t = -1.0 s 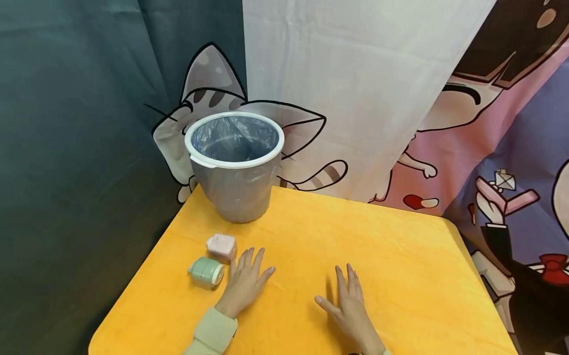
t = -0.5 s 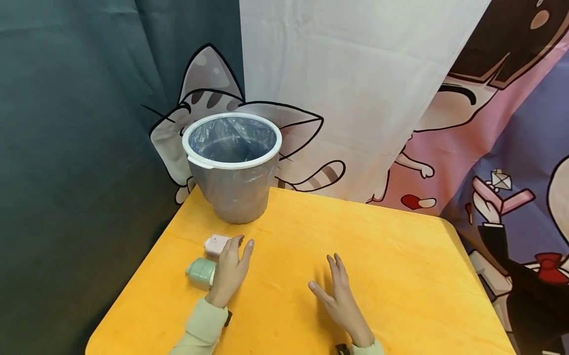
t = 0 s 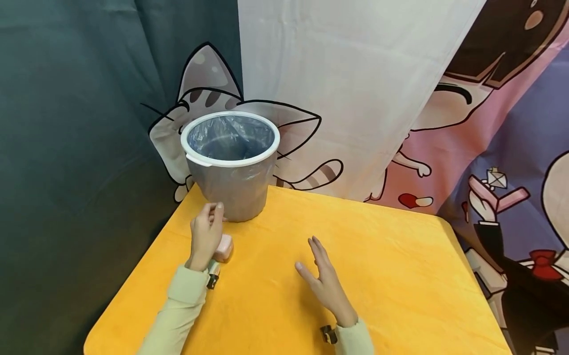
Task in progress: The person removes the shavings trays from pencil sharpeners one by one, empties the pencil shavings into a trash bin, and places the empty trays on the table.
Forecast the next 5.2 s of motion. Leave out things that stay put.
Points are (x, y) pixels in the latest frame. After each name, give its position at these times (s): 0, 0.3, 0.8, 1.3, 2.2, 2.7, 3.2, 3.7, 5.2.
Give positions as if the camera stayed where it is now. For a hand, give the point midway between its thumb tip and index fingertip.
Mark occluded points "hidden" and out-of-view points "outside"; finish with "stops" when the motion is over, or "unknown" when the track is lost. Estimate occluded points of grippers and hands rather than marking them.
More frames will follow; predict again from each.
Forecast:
gray trash bin with white rim and plastic liner: (231, 165) (231, 165) (231, 165) (231, 165) (230, 165) (232, 165) (241, 172) (264, 185) (317, 209)
left hand: (220, 207) (211, 190) (201, 163) (200, 160) (204, 156) (209, 157) (214, 164) (232, 175) (273, 200)
right hand: (304, 253) (291, 242) (281, 234) (273, 235) (273, 237) (286, 216) (288, 197) (310, 192) (355, 235)

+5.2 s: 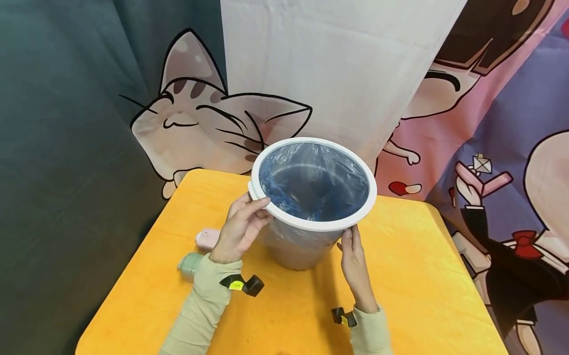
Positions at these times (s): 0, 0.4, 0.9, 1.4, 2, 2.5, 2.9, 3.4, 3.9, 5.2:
left hand: (266, 195) (271, 196) (270, 196) (265, 213) (267, 233) (253, 252) (237, 263) (230, 267) (213, 261) (198, 259)
right hand: (350, 226) (354, 230) (355, 232) (353, 239) (348, 244) (339, 263) (326, 271) (304, 276) (283, 273) (248, 277)

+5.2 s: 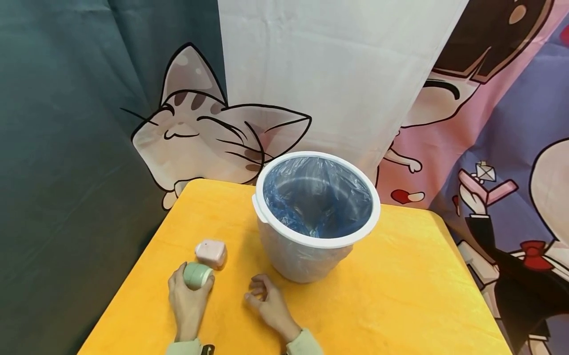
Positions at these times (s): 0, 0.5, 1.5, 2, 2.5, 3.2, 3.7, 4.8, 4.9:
right hand: (246, 289) (235, 293) (210, 286) (212, 287) (211, 288) (209, 288) (211, 290) (214, 293) (213, 294)

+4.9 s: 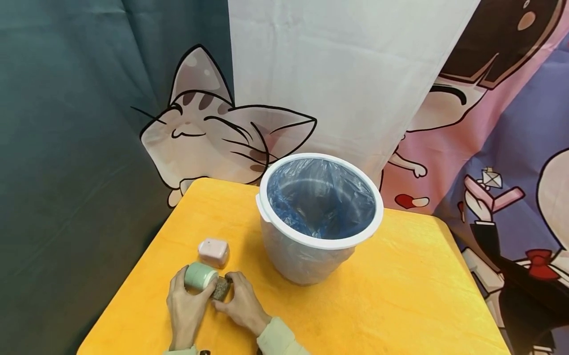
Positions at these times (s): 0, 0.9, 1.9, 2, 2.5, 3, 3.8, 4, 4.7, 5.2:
clear shavings tray: (221, 288) (224, 289) (244, 286) (246, 286) (253, 284) (257, 287) (271, 290) (275, 291) (289, 293) (293, 296)
left hand: (198, 274) (194, 273) (199, 273) (200, 273) (202, 273) (205, 273) (206, 269) (206, 267) (210, 261) (210, 253)
right hand: (215, 292) (224, 292) (247, 288) (249, 288) (256, 287) (260, 290) (275, 291) (278, 292) (293, 295) (297, 299)

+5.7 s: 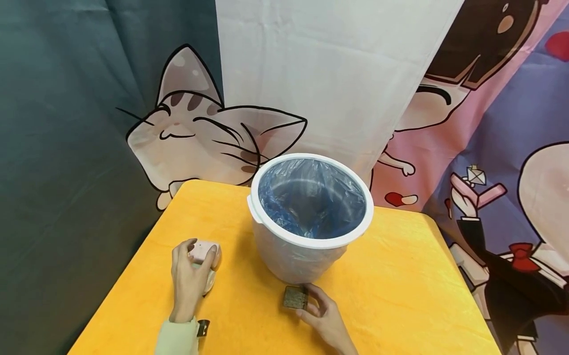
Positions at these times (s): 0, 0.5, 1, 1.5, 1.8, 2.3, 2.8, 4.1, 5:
clear shavings tray: (295, 298) (305, 297) (310, 297) (314, 297) (317, 297) (318, 299) (328, 297) (351, 293) (360, 288)
left hand: (203, 246) (211, 236) (226, 223) (251, 213) (259, 210) stops
right hand: (300, 299) (311, 299) (316, 299) (320, 299) (323, 300) (325, 301) (335, 299) (359, 295) (370, 290)

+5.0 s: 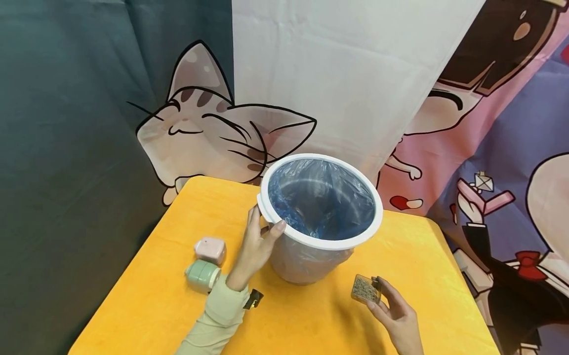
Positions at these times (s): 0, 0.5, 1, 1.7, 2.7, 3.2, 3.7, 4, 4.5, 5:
clear shavings tray: (366, 290) (374, 287) (381, 285) (391, 278) (400, 270) (401, 262) (404, 255) (404, 252) (405, 244) (403, 239)
right hand: (376, 292) (385, 289) (392, 287) (404, 280) (414, 272) (416, 265) (419, 260) (419, 257) (421, 250) (419, 243)

